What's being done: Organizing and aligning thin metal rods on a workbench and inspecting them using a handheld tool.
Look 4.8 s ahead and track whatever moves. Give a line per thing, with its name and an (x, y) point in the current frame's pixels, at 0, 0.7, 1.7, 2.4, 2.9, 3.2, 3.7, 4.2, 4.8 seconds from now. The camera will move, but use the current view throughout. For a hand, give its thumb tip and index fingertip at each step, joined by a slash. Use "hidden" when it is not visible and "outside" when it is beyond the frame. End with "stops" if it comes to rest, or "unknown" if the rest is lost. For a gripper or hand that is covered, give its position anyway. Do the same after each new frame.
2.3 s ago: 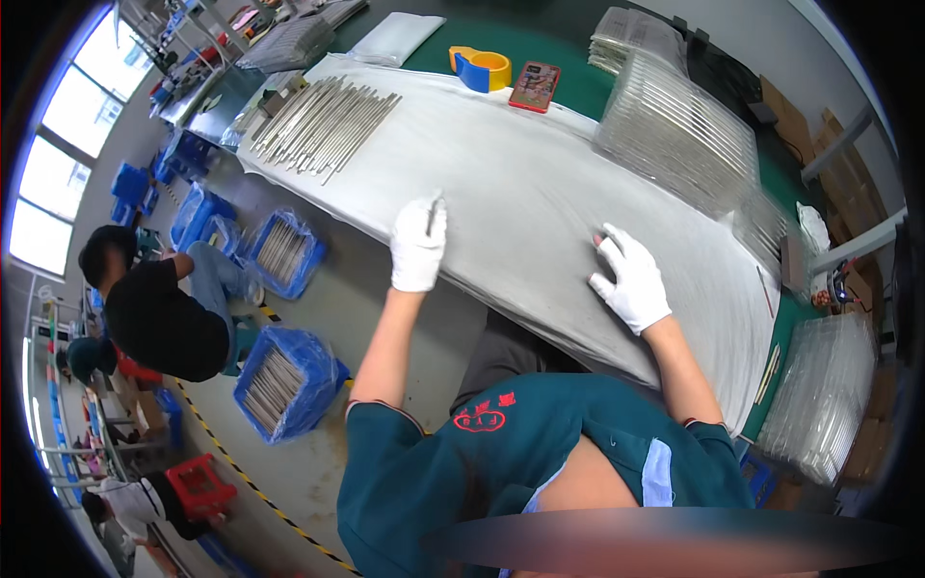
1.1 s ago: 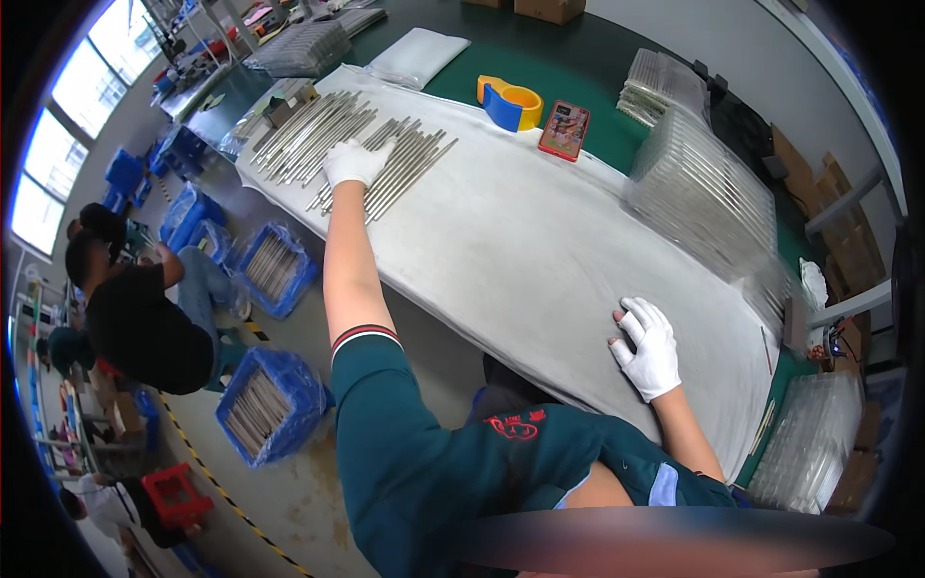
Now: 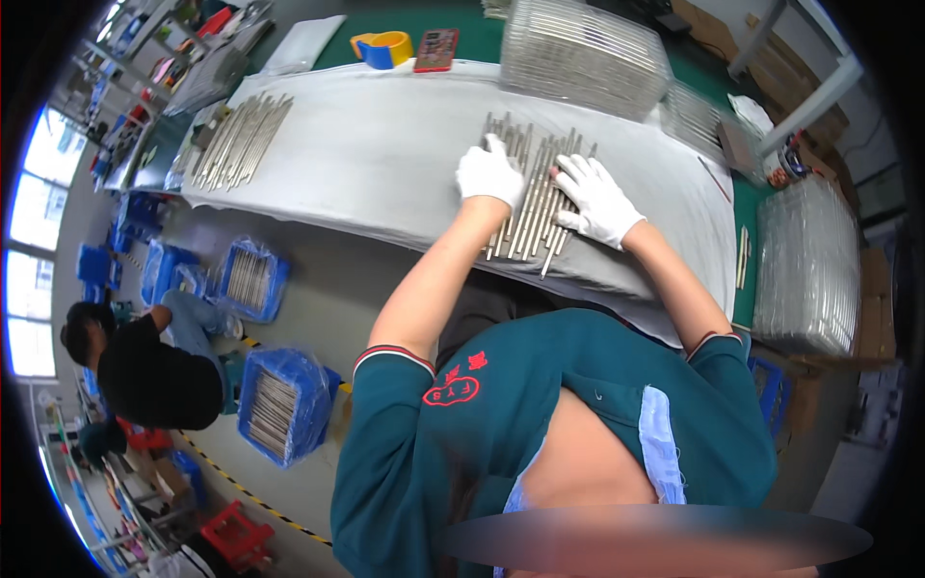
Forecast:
bunch of thin metal rods: (535, 195) (514, 186) (556, 206) (556, 209) (555, 214) (557, 215) (560, 214) (581, 222) (591, 214)
left hand: (513, 160)/(487, 138) (461, 158)/(435, 141) (529, 293)/(522, 220) (567, 303)/(576, 240) (601, 315)/(618, 261) (610, 330)/(631, 278) (589, 254)/(579, 198) (549, 205)/(529, 189) (357, 145)/(338, 132)
right hand: (556, 215)/(555, 170) (501, 216)/(491, 177) (521, 81)/(498, 89) (540, 100)/(513, 116) (576, 106)/(545, 123) (623, 94)/(600, 102) (581, 160)/(575, 136) (597, 240)/(590, 196) (439, 199)/(431, 164)

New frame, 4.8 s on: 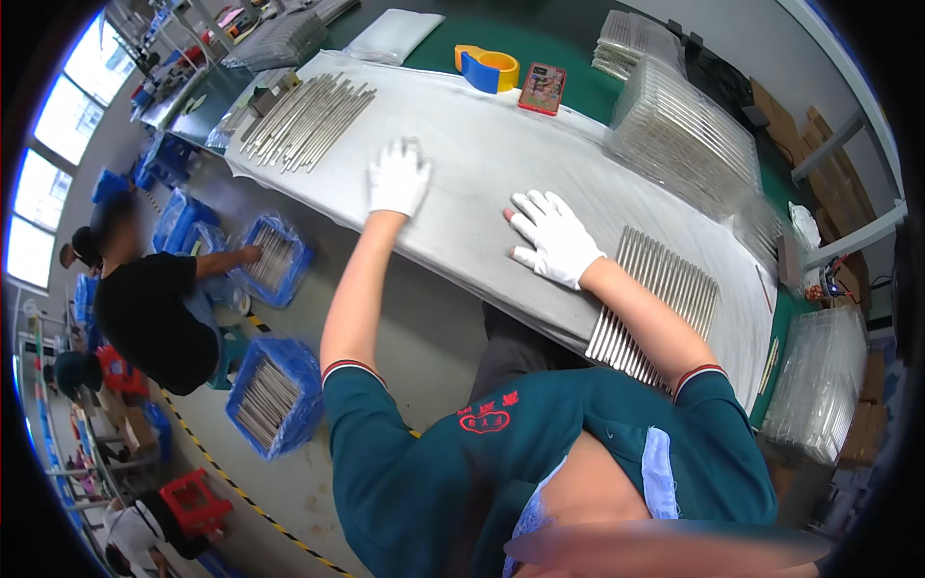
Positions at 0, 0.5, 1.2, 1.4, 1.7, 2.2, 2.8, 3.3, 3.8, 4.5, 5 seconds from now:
bunch of thin metal rods: (658, 303) (658, 303) (658, 303) (658, 303) (658, 303) (658, 303) (645, 310) (637, 310) (637, 310) (633, 307) (642, 310)
bunch of thin metal rods: (328, 126) (330, 124) (368, 135) (421, 152) (501, 195) (572, 244) (571, 255) stops
left hand: (430, 164)/(411, 144) (353, 120)/(312, 125) (382, 133)/(341, 133) (438, 150)/(390, 147) (504, 183)/(461, 177) (559, 237)/(532, 233) (523, 219)/(516, 205) (542, 276)/(540, 247) (541, 346)/(556, 276) (572, 380)/(606, 318) (580, 289)/(567, 239)

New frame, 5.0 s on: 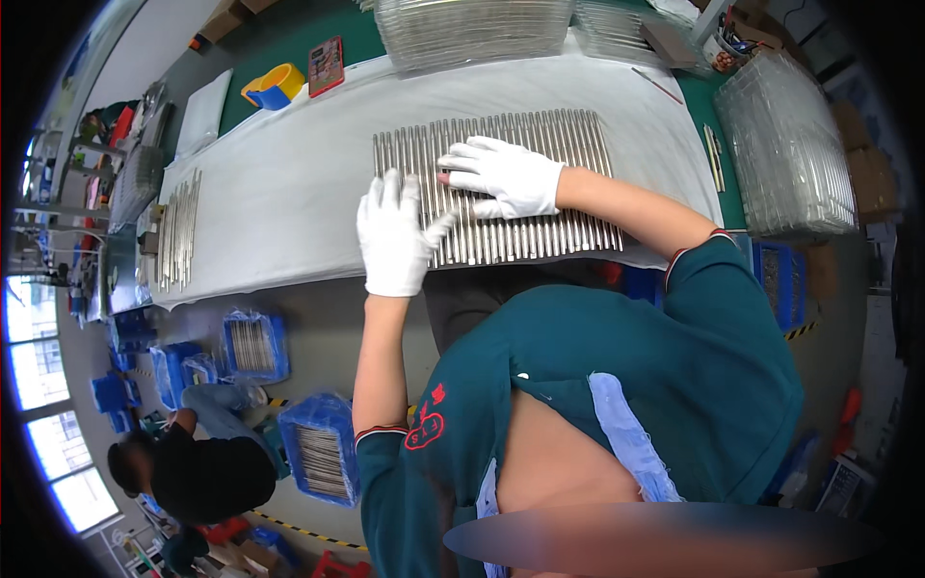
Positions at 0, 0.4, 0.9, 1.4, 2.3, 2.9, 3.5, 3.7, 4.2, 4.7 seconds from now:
bunch of thin metal rods: (416, 195) (431, 200) stops
small bunch of thin metal rods: (186, 228) (186, 228) (186, 228) (186, 228) (209, 221) (210, 213) (338, 190) (378, 197) (380, 209) (370, 207)
left hand: (451, 209)/(408, 176) (431, 191)/(388, 180) (426, 198)/(402, 185) (243, 224)/(225, 224) (218, 203)/(193, 219) (221, 203)/(205, 209) (363, 190)/(336, 179) (399, 186)/(368, 177) (428, 303)/(394, 245) (431, 282)/(400, 216)
right hand: (469, 215)/(442, 173) (572, 225)/(544, 183) (464, 212)/(432, 166) (383, 215)/(361, 193) (390, 217)/(367, 196) (389, 218)/(367, 198) (375, 160)/(363, 134) (377, 140)/(366, 120) (363, 83)/(352, 91) (353, 101)/(338, 126)

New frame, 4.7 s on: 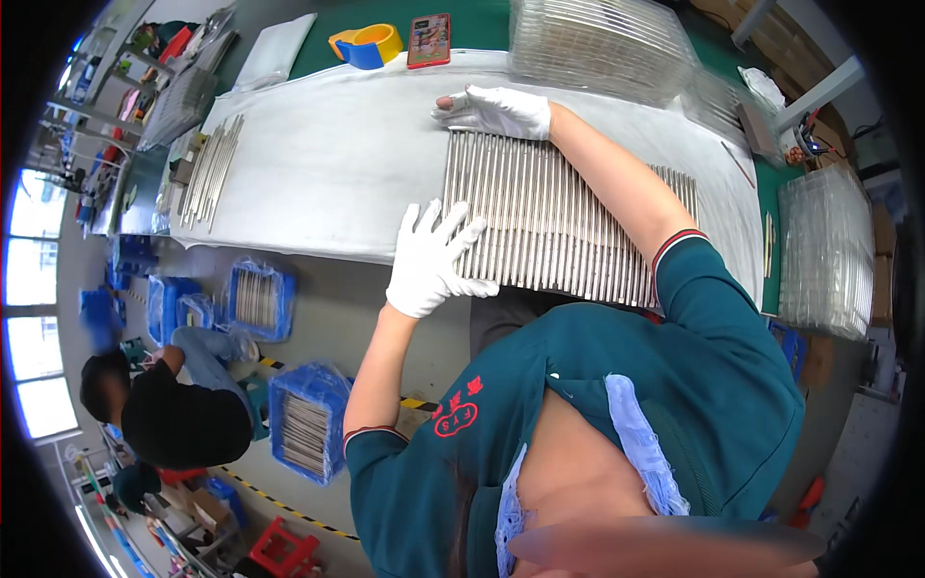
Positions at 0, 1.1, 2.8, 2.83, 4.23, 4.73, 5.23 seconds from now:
left hand: (493, 292)/(480, 218) (484, 194)/(439, 169) (528, 290)/(514, 216) (529, 291)/(515, 217) (485, 281)/(453, 228) (481, 279)/(451, 226) (477, 276)/(450, 225)
right hand: (462, 86)/(435, 106) (623, 269)/(611, 221) (564, 300)/(555, 247) (564, 300)/(555, 248) (608, 314)/(613, 245) (714, 288)/(714, 273) (722, 311)/(725, 304)

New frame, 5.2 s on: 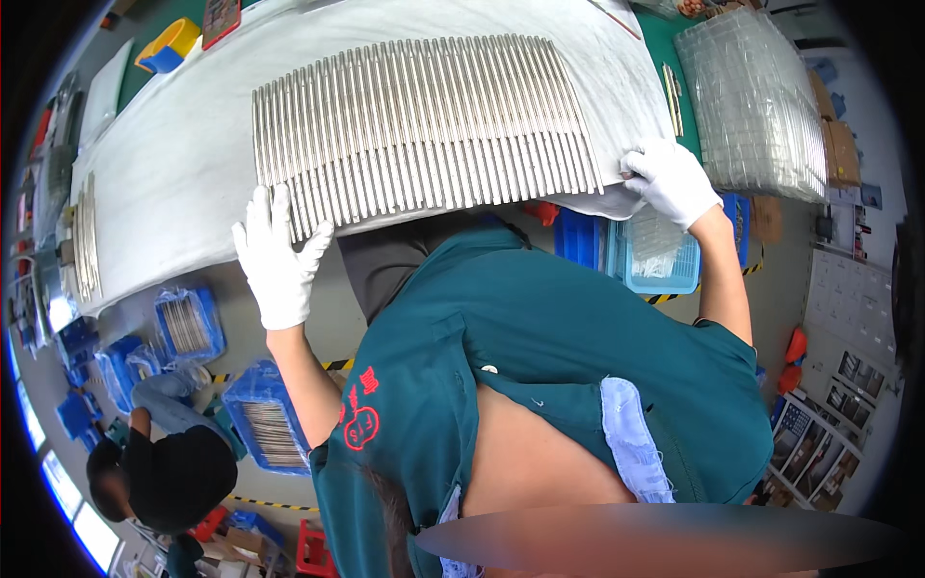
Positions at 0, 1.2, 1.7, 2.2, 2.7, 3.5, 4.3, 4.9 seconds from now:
bunch of thin metal rods: (494, 118) (479, 114) (467, 113) (459, 114) (452, 115) (462, 120) stops
bunch of thin metal rods: (351, 133) (341, 141) (332, 142) (330, 142) (320, 144) stops
small bunch of thin metal rods: (276, 162) (279, 163) (270, 164) (268, 166) (255, 172) (247, 172) stops
left hand: (325, 225)/(278, 186) (324, 142)/(314, 104) (289, 150)/(295, 120) (288, 149)/(295, 126) (370, 187)/(360, 148) (507, 254)/(518, 233) (553, 187)/(552, 195) (548, 186)/(546, 200)
right hand: (632, 182)/(635, 173) (475, 156)/(435, 112) (428, 152)/(382, 105) (482, 132)/(447, 90) (441, 224)/(393, 188) (579, 131)/(557, 96) (558, 152)/(541, 118) (555, 151)/(537, 116)

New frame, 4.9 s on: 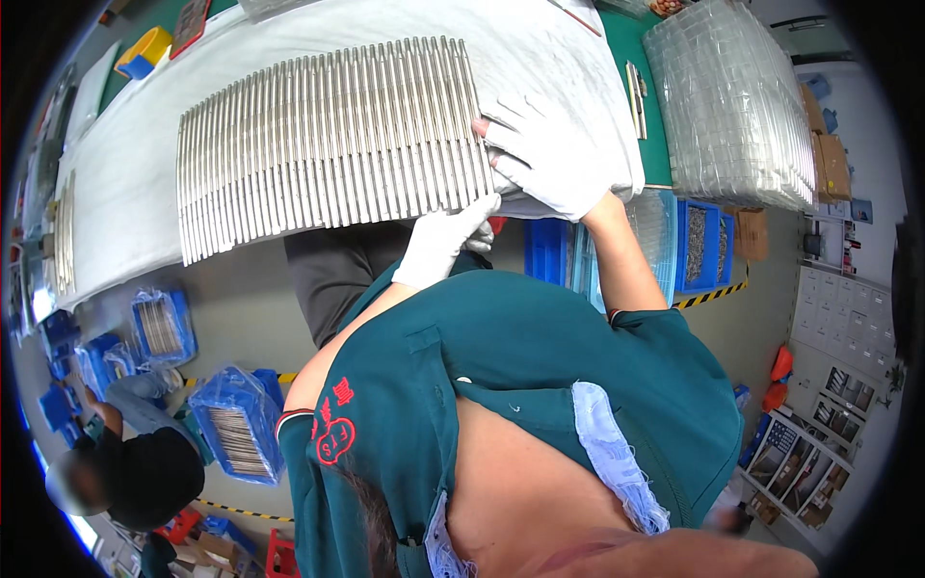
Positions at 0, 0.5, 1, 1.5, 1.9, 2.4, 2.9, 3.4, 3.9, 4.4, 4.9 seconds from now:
left hand: (489, 198)/(490, 213) (485, 202)/(484, 212) (472, 199)/(476, 210) (474, 199)/(479, 210) (464, 196)/(470, 209) (452, 194)/(459, 206) (440, 197)/(450, 212) (451, 204)/(455, 218) (440, 200)/(443, 216) (426, 202)/(435, 217) (418, 201)/(421, 222)
right hand: (498, 160)/(479, 122) (499, 160)/(468, 130) (462, 135)/(443, 98) (462, 134)/(442, 98) (462, 133)/(444, 98) (458, 137)/(435, 103) (460, 137)/(437, 112) (461, 138)/(435, 112) (418, 129)/(400, 88) stops

